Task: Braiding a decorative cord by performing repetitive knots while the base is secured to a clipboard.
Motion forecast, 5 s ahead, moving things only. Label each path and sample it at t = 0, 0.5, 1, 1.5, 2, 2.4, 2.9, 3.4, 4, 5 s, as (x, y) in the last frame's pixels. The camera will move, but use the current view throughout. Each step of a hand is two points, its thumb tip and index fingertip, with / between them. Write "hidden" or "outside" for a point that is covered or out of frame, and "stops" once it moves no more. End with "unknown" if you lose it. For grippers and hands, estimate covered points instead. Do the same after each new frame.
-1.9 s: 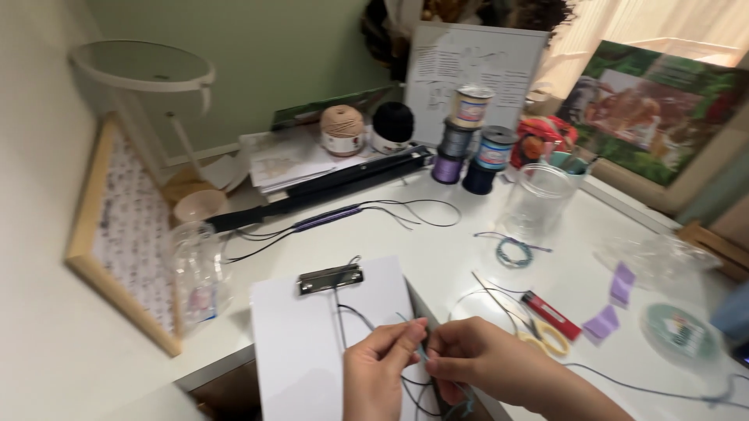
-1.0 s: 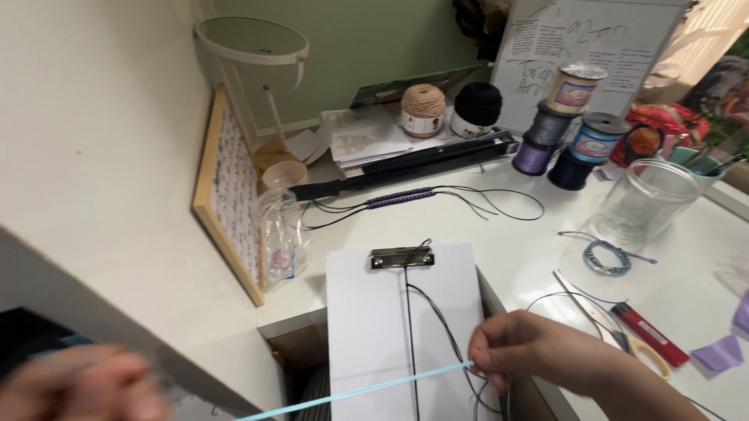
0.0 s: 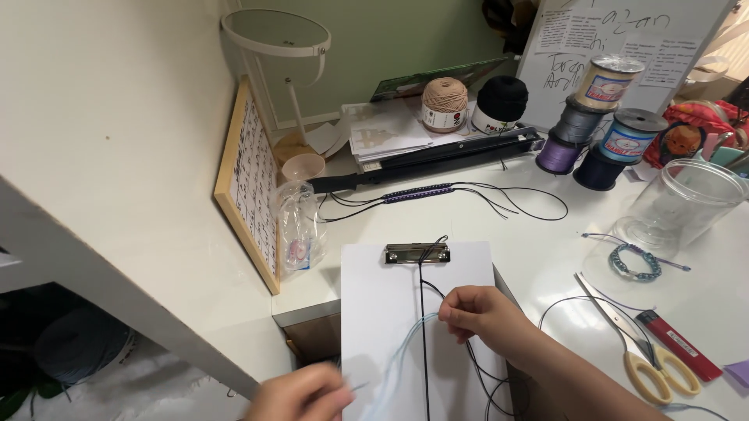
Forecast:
light blue cord: (396, 360) (399, 380) (422, 291) stops
left hand: (347, 394)/(336, 403) (416, 299)/(420, 293) (410, 290)/(413, 299) (415, 292)/(420, 302) (415, 293)/(420, 304) (421, 291)/(427, 298) (417, 291)/(422, 302) (413, 294)/(413, 299) (414, 297)/(420, 298) (407, 297)/(414, 295)
right hand: (441, 311)/(446, 324) (416, 289)/(422, 301) (435, 290)/(434, 301) (435, 298)/(430, 303) (431, 294)/(427, 305) (433, 293)/(429, 300) (430, 297)/(426, 300) (428, 296)/(426, 299) (436, 297)/(427, 300) (427, 297)/(428, 299)

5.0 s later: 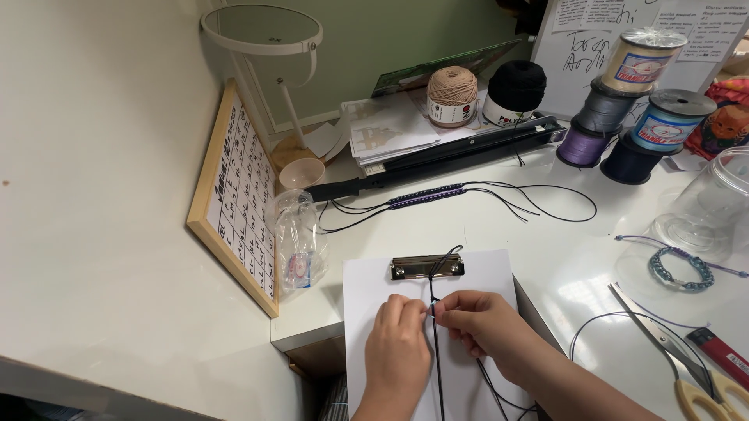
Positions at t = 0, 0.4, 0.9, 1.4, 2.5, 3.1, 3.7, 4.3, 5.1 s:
light blue cord: (432, 309) (437, 306) (440, 306) (441, 307) (448, 309) (447, 303) (426, 315) (428, 313) (429, 324)
left hand: (416, 316)/(424, 313) (427, 315)/(431, 312) (428, 313)/(435, 314) (430, 314)/(439, 313) (443, 314)/(448, 306) (442, 308)/(441, 312) (414, 318)/(411, 315) (415, 321)/(415, 317) (436, 330)/(417, 349)
right hand: (439, 317)/(439, 319) (449, 317)/(444, 321) (448, 314)/(442, 319) (450, 313)/(447, 323) (457, 311)/(457, 317) (459, 302)/(453, 311) (446, 316)/(437, 320) (438, 312)/(441, 323) (438, 310)/(438, 322)

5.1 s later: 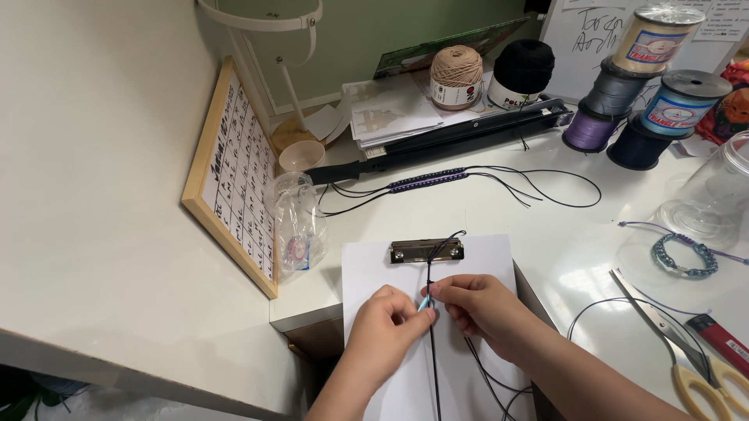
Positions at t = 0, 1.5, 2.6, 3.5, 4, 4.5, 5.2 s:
light blue cord: (424, 304) (385, 345) (431, 303) (432, 295) stops
right hand: (433, 291)/(433, 302) (432, 302)/(442, 315) (434, 312)/(440, 321) (434, 306)/(443, 319) (433, 299)/(441, 311) stops

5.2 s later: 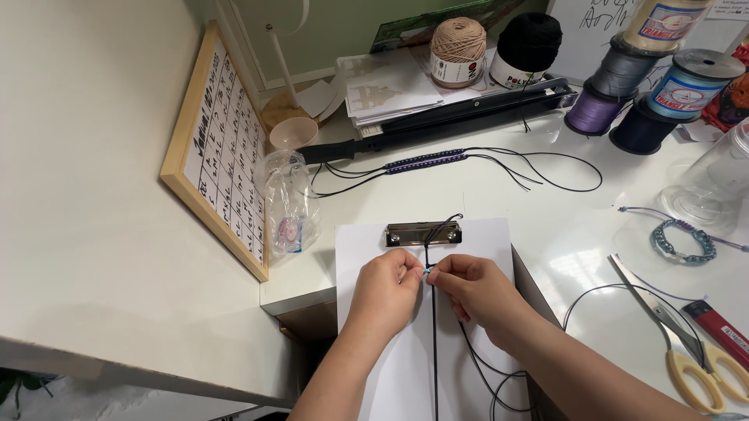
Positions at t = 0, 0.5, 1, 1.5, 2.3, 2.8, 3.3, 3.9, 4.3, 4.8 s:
light blue cord: (426, 272) (429, 272) (427, 270) (423, 269) (418, 272) (419, 271) (411, 271) (423, 271) stops
right hand: (428, 275)/(435, 288) (431, 277)/(426, 284) (427, 276)/(425, 281) (428, 274)/(425, 276) (424, 271)/(424, 278) (427, 273)/(425, 278) (429, 279)/(425, 281) (431, 277)/(427, 279) (431, 282)/(426, 285) (430, 282)/(428, 287)

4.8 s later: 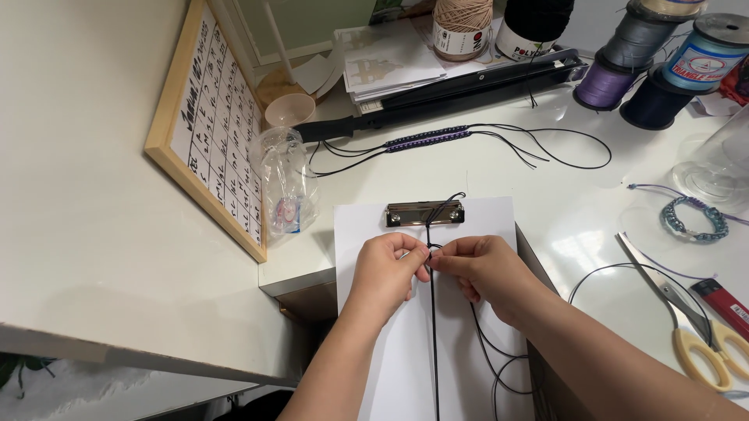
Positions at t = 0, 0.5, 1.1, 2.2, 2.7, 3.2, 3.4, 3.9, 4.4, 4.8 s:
light blue cord: (429, 251) (430, 248) (427, 249) (422, 250) (424, 250) (431, 253) (430, 253) (431, 251) (399, 266) (425, 257)
left hand: (422, 252)/(429, 254) (420, 254)/(430, 255) (418, 250)/(428, 252) (412, 252)/(422, 256) (410, 251)/(423, 254) (423, 255)/(430, 258) (421, 254)/(430, 256) (422, 253)/(432, 256) (375, 252)/(379, 253) (415, 252)/(420, 262)

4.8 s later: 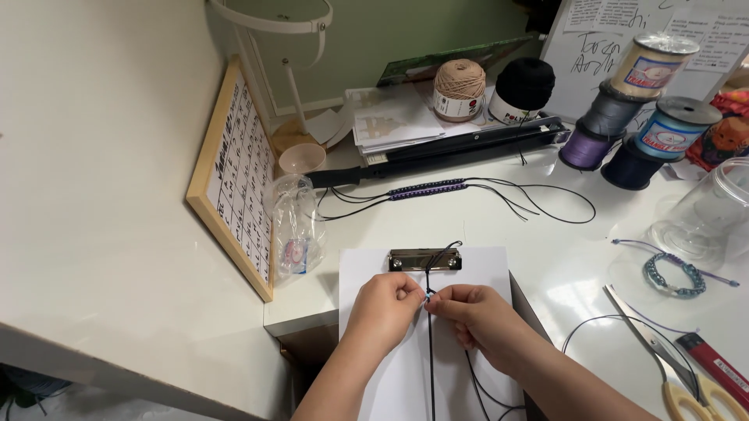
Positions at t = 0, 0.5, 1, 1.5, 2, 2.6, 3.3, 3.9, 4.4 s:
left hand: (416, 294)/(421, 305) (413, 296)/(416, 306) (408, 298)/(413, 311) (408, 297)/(414, 308) (411, 297)/(415, 301) (420, 289)/(425, 296) (424, 288)/(430, 290) (426, 293)/(431, 292) (424, 298)/(430, 297)
right hand: (427, 303)/(437, 312) (428, 298)/(423, 302) (423, 297)/(425, 304) (425, 298)/(428, 305) (433, 291)/(431, 311) (440, 291)/(434, 292) (439, 298)/(437, 299) (439, 299)/(437, 300) (450, 296)/(442, 300)

